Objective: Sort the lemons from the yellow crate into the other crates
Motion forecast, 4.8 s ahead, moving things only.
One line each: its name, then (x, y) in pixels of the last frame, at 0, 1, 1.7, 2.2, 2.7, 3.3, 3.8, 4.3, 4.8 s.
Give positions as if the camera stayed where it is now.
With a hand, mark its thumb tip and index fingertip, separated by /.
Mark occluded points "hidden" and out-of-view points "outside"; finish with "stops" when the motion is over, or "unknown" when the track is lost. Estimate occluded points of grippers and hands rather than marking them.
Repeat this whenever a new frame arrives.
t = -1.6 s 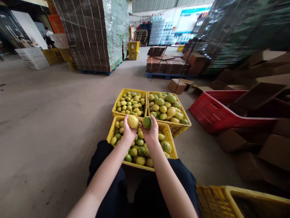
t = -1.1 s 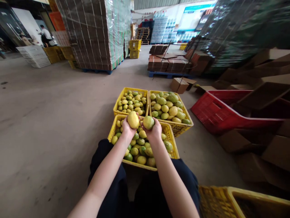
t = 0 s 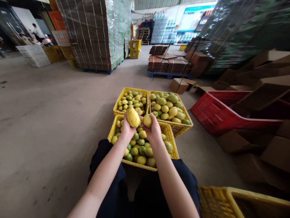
large yellow lemon: (133, 117) (137, 128) (131, 122) (134, 119) (137, 120) (136, 122) (145, 118) (146, 121) (150, 120)
small green lemon: (148, 121) (154, 127) (148, 122) (143, 119) (143, 117) (144, 114) (132, 117) (134, 124) (139, 126)
left hand: (126, 111)/(132, 108) (134, 116)/(135, 118) (126, 117)/(131, 115) (129, 114)/(136, 112) (132, 114)/(138, 109) (133, 113)/(141, 108) (126, 110)/(131, 107) (130, 115)/(135, 115) (135, 117)/(139, 116)
right hand: (150, 113)/(148, 115) (157, 114)/(156, 123) (151, 117)/(149, 116) (146, 114)/(145, 115) (135, 118)/(142, 112) (130, 125)/(136, 116) (137, 123)/(144, 112) (146, 115)/(146, 116) (160, 114)/(153, 120)

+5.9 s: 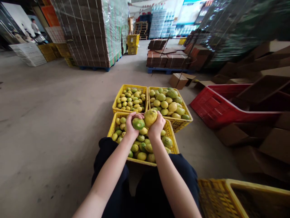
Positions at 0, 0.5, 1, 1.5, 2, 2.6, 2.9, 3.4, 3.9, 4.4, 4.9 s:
large yellow lemon: (150, 117) (150, 118) (150, 118) (150, 118) (159, 117) (157, 117) (156, 117) stops
small green lemon: (138, 124) (138, 123) (138, 123) (137, 122) (136, 117) (135, 114) (133, 115) (131, 117) (132, 113) stops
left hand: (134, 112)/(137, 118) (133, 112)/(138, 117) (133, 112)/(138, 118) (132, 111)/(136, 115) (131, 114)/(135, 109) (131, 111)/(138, 108) (129, 111)/(136, 109) (126, 113)/(134, 112) (126, 109)/(134, 107) (130, 108)/(135, 107) (131, 109)/(135, 108)
right hand: (158, 110)/(154, 117) (158, 111)/(155, 116) (158, 111)/(154, 116) (158, 112)/(155, 115) (165, 113)/(161, 113) (163, 113)/(159, 113) (162, 113)/(159, 113) (160, 113)/(156, 112) stops

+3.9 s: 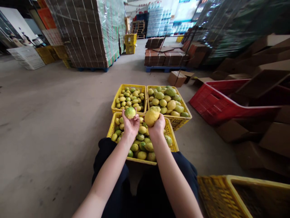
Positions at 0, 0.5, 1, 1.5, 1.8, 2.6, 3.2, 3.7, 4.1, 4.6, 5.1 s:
small green lemon: (130, 113) (132, 113) (132, 113) (132, 113) (133, 111) (131, 119) (129, 121) (129, 117) (129, 111) stops
left hand: (124, 109)/(132, 106) (128, 108)/(133, 107) (128, 108)/(133, 107) (127, 109)/(132, 109) (128, 110)/(132, 104) (128, 109)/(130, 113) (128, 108)/(128, 116) (125, 110)/(128, 108) stops
right hand: (158, 111)/(154, 111) (157, 111)/(154, 111) (157, 112)/(154, 111) (156, 112)/(153, 112) (157, 109)/(153, 109) (154, 106)/(148, 107) (153, 106)/(147, 110) (152, 111)/(148, 106) (154, 109)/(153, 111) (152, 113)/(150, 112) (153, 111)/(149, 109)

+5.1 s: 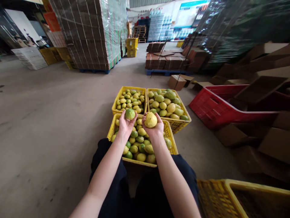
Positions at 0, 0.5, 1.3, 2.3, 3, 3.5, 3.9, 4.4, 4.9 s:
large yellow lemon: (150, 120) (149, 118) (156, 121) (173, 128) (157, 133) (163, 117) (166, 108) (169, 101) (168, 101)
small green lemon: (130, 114) (129, 116) (137, 156) (128, 145) stops
left hand: (124, 110)/(129, 108) (126, 111)/(130, 108) (143, 152)/(142, 153) unknown
right hand: (153, 113)/(150, 111) (153, 112)/(148, 109) (159, 114)/(154, 112) (173, 120)/(171, 119) (158, 126)/(155, 127) unknown

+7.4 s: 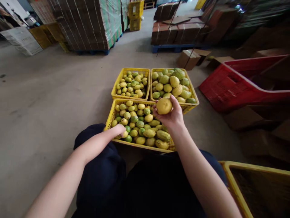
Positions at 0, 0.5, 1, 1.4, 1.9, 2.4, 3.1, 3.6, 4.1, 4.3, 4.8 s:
round golden-yellow lemon: (164, 106) (179, 111) (179, 112) (162, 109) (155, 100) (151, 100) (145, 101) (146, 103) (147, 104) (147, 104) (148, 100)
pale yellow lemon: hidden hidden hidden (143, 100) (139, 98) (129, 98) (125, 99) (128, 101) (129, 102) (128, 101) (129, 97)
right hand: (170, 94)/(163, 98) (188, 101)/(178, 101) (187, 103)/(178, 102) (169, 99)/(164, 101) (163, 89)/(158, 91) unknown

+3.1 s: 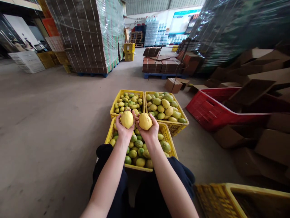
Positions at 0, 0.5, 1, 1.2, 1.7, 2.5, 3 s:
right hand: (148, 113)/(144, 112) (149, 118)/(148, 114) (149, 119)/(148, 114) (150, 119)/(148, 115) (151, 118)/(148, 115) stops

